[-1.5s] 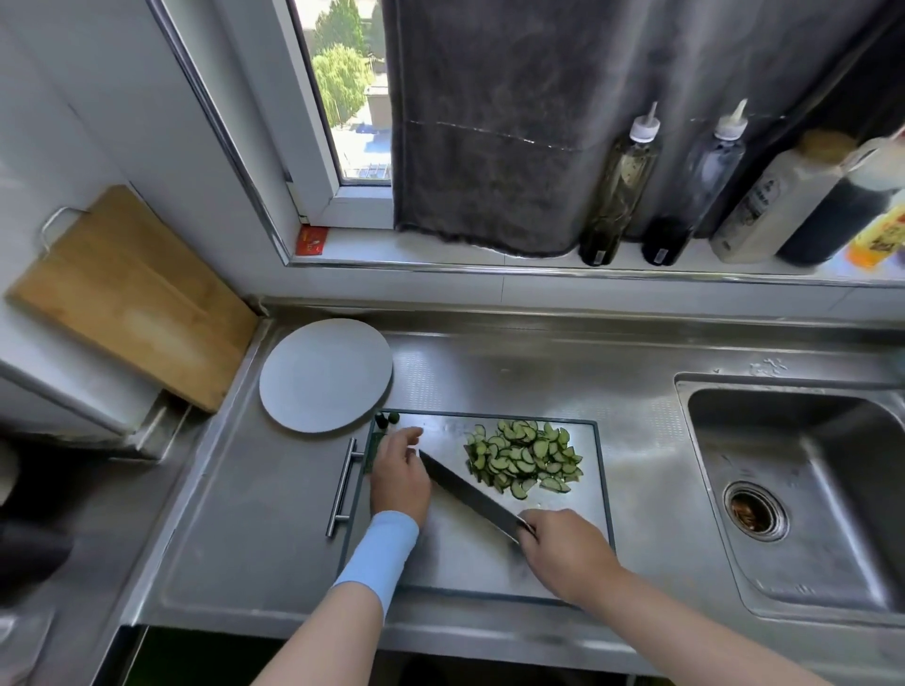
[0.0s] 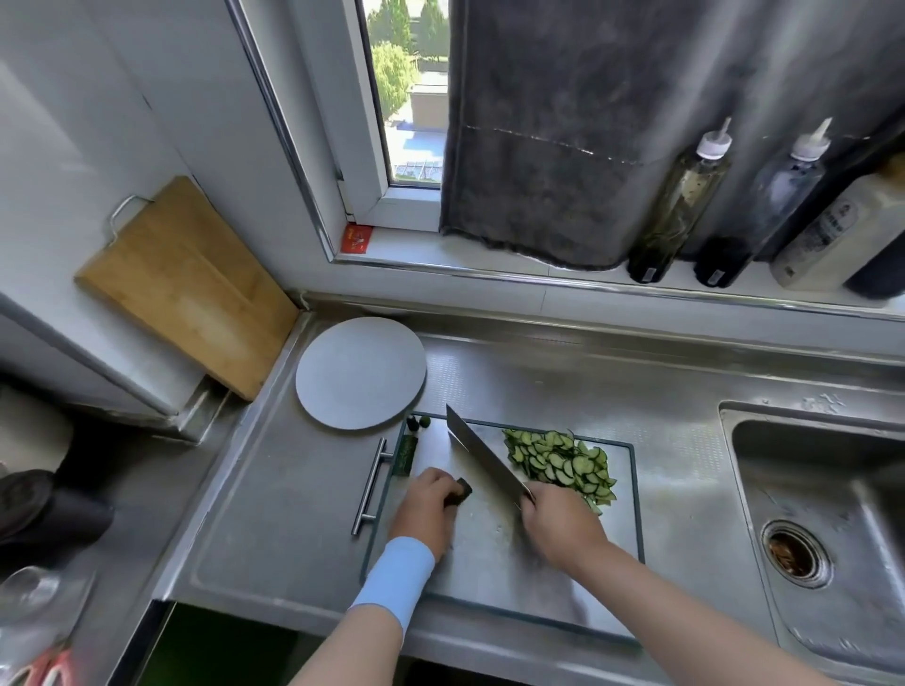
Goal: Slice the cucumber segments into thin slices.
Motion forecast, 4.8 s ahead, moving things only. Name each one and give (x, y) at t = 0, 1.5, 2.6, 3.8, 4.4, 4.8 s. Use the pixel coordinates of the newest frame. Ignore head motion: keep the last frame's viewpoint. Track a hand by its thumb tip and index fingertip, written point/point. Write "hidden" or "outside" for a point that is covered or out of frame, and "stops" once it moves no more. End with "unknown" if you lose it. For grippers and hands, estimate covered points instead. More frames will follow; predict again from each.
steel kitchen knife: (492, 461) (490, 499) (498, 495) (485, 491) (501, 510) (482, 494)
dark green cucumber segment: (458, 492) (483, 509) stops
left hand: (449, 502)/(460, 491) (491, 539)/(497, 529) (491, 534)/(495, 530) stops
right hand: (526, 496)/(522, 514) (540, 535)/(519, 518) (542, 534)/(521, 536) (528, 527)/(510, 523) (552, 553)/(531, 548) (527, 532)/(504, 519)

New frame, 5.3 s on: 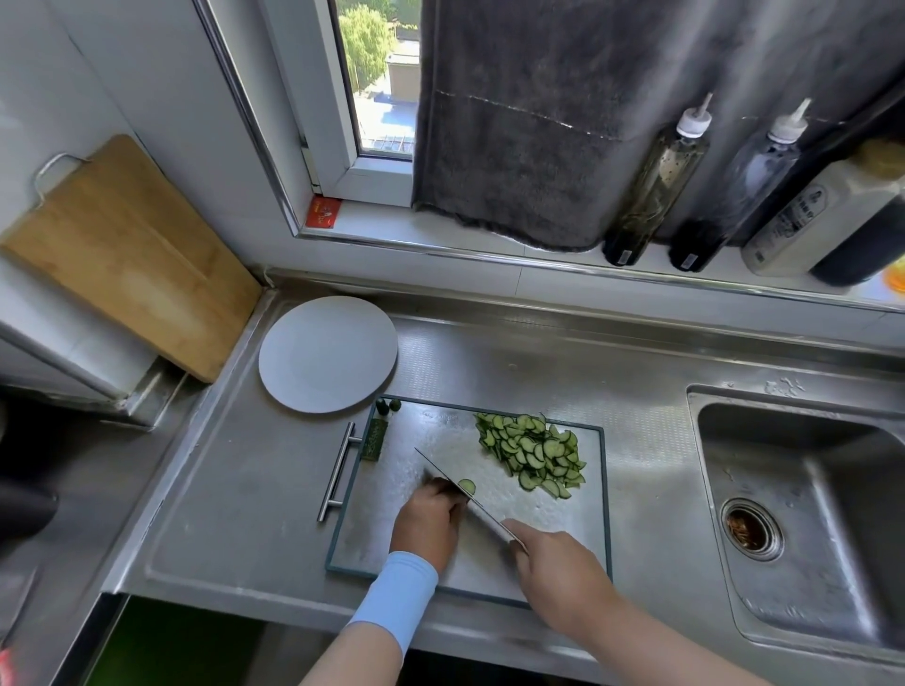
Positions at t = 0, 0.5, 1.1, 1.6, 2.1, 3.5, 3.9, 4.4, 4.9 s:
steel kitchen knife: (474, 505) (450, 480) (472, 506) (451, 482) (468, 503) (448, 484) (454, 492) (461, 498) (450, 491)
right hand: (522, 546)/(506, 541) (495, 517)/(472, 507) (520, 541)/(507, 550) (496, 520)/(476, 518) (517, 543)/(497, 537) (495, 525)/(474, 525) (500, 534)/(481, 531) (508, 538)/(483, 537) (497, 531)/(477, 527)

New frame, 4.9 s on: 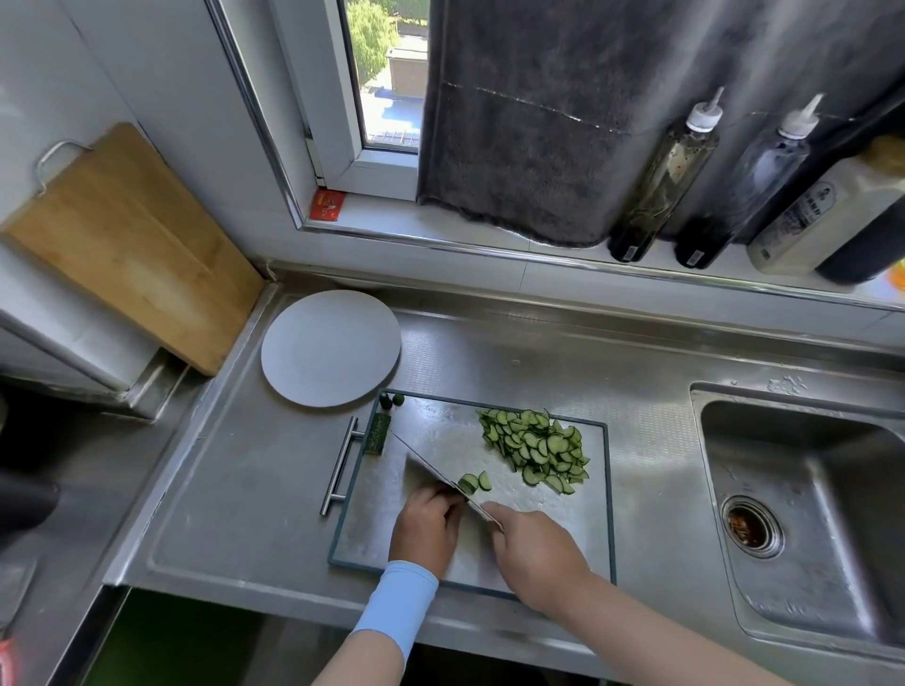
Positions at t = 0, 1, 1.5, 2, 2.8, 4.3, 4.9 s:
steel kitchen knife: (454, 485) (446, 483) (462, 502) (446, 485) (447, 485) (454, 500) (452, 496)
right hand: (501, 526)/(481, 522) (495, 522)/(472, 506) (514, 547)/(501, 550) (496, 526)/(471, 510) (493, 524)/(467, 508) (505, 542)/(486, 539) (499, 535)/(476, 525)

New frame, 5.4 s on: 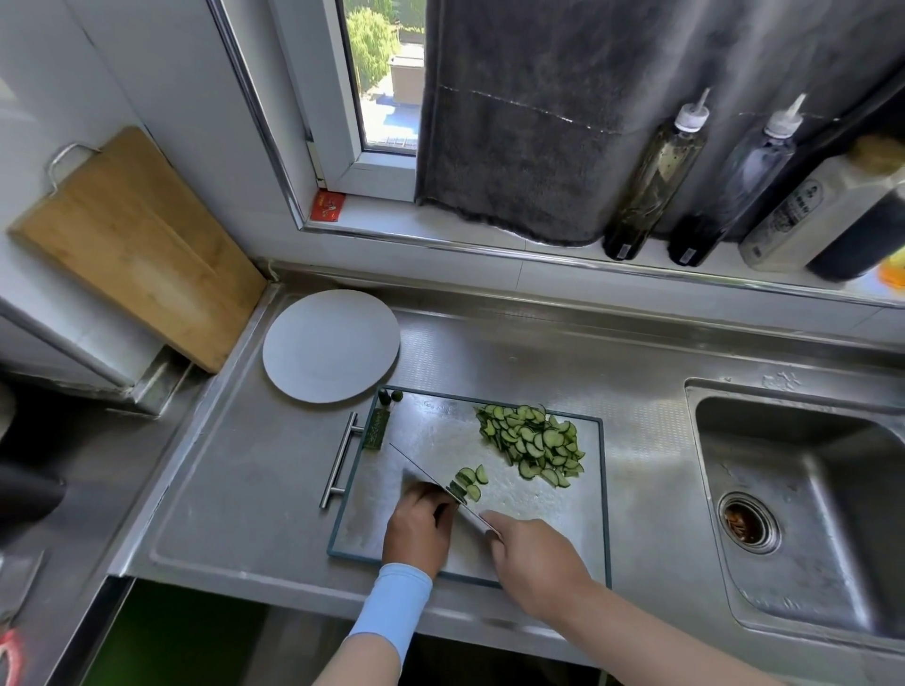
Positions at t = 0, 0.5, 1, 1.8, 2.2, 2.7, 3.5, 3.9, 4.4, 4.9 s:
steel kitchen knife: (451, 496) (451, 491) (444, 494) (436, 492) (452, 508) (439, 496) (440, 505) (425, 492) (448, 513) (424, 493)
right hand: (498, 535)/(484, 535) (500, 535)/(483, 547) (493, 537)/(479, 539) (485, 529)/(462, 520) (506, 547)/(492, 554) (488, 533)/(468, 535) (490, 549)/(479, 558) (473, 532)/(454, 529) (494, 551)/(487, 566) (470, 531)/(451, 518)

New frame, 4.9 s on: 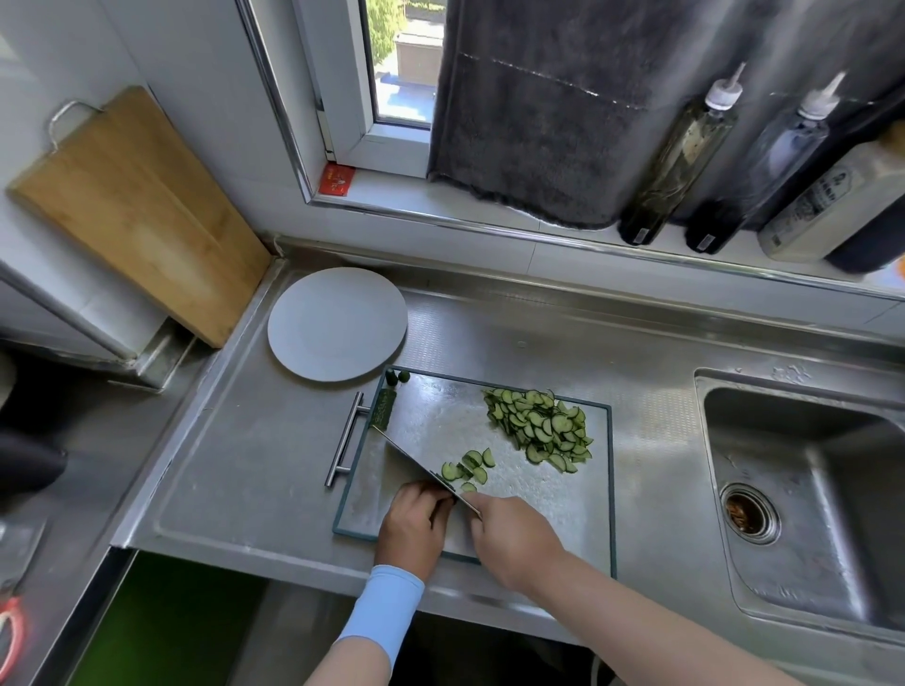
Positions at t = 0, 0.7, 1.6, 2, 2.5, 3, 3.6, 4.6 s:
steel kitchen knife: (431, 474) (443, 486) (449, 497) (433, 480) (447, 498) (430, 476) (452, 506) (439, 495)
left hand: (446, 499)/(448, 495) (444, 509)/(446, 498) (441, 506)/(443, 498) (443, 511)/(445, 498) (441, 513)/(443, 500) (443, 511)/(442, 504) (439, 514)/(441, 499) (436, 515)/(441, 500)
right hand: (478, 513)/(458, 499) (493, 529)/(478, 537) (497, 535)/(486, 546) (478, 516)/(465, 520) (495, 537)/(486, 545) (480, 516)/(464, 520) (505, 544)/(488, 547) (486, 536)/(475, 536)

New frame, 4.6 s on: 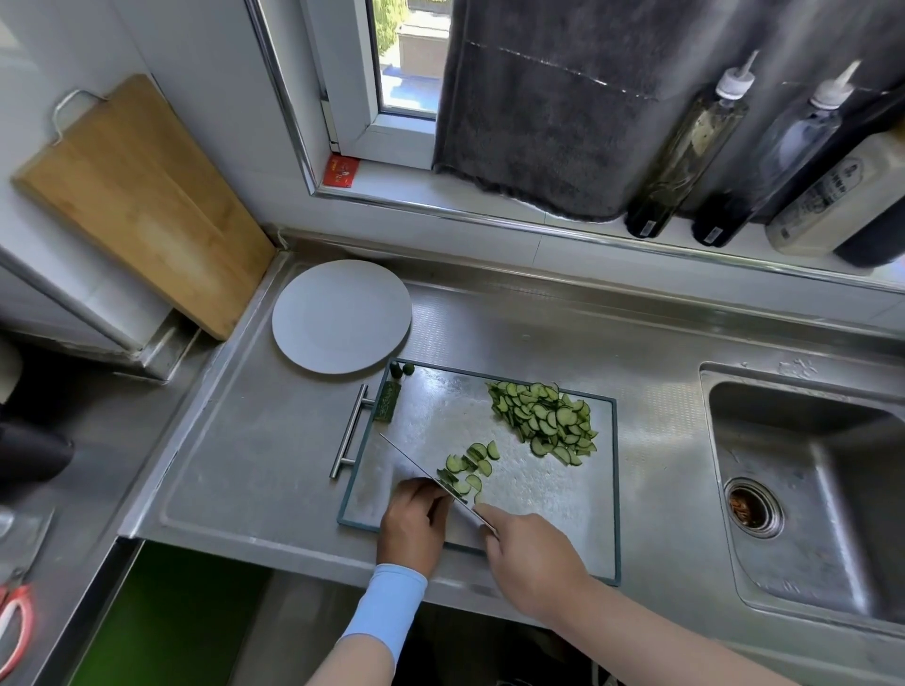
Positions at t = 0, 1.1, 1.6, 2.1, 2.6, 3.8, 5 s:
steel kitchen knife: (444, 487) (444, 484) (438, 474) (441, 472) (446, 477) (499, 408) (503, 395)
dark green cucumber segment: (437, 496) (437, 496) (436, 493) (437, 491) (438, 491) (469, 460) hidden
left hand: (440, 506)/(445, 492) (443, 502)/(444, 494) (443, 502)/(444, 493) (444, 500)/(444, 492) (444, 498)/(443, 490) (477, 462)/(480, 451) (481, 448)/(492, 438)
right hand: (491, 527)/(480, 528) (491, 523)/(486, 539) (484, 517)/(464, 527) (486, 516)/(487, 540) (488, 519)/(491, 545) (528, 445)/(535, 475) (532, 435)/(539, 461)

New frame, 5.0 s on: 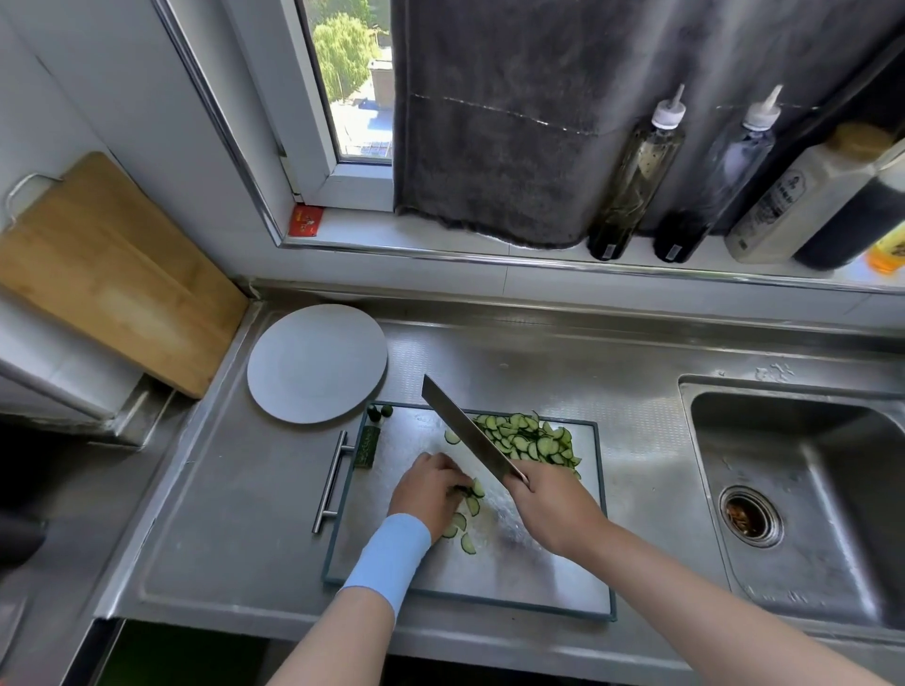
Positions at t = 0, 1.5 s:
steel kitchen knife: (477, 436) (480, 493)
left hand: (463, 488)/(474, 476) (404, 474)/(421, 469)
right hand: (509, 474)/(516, 502) (512, 498)/(505, 484)

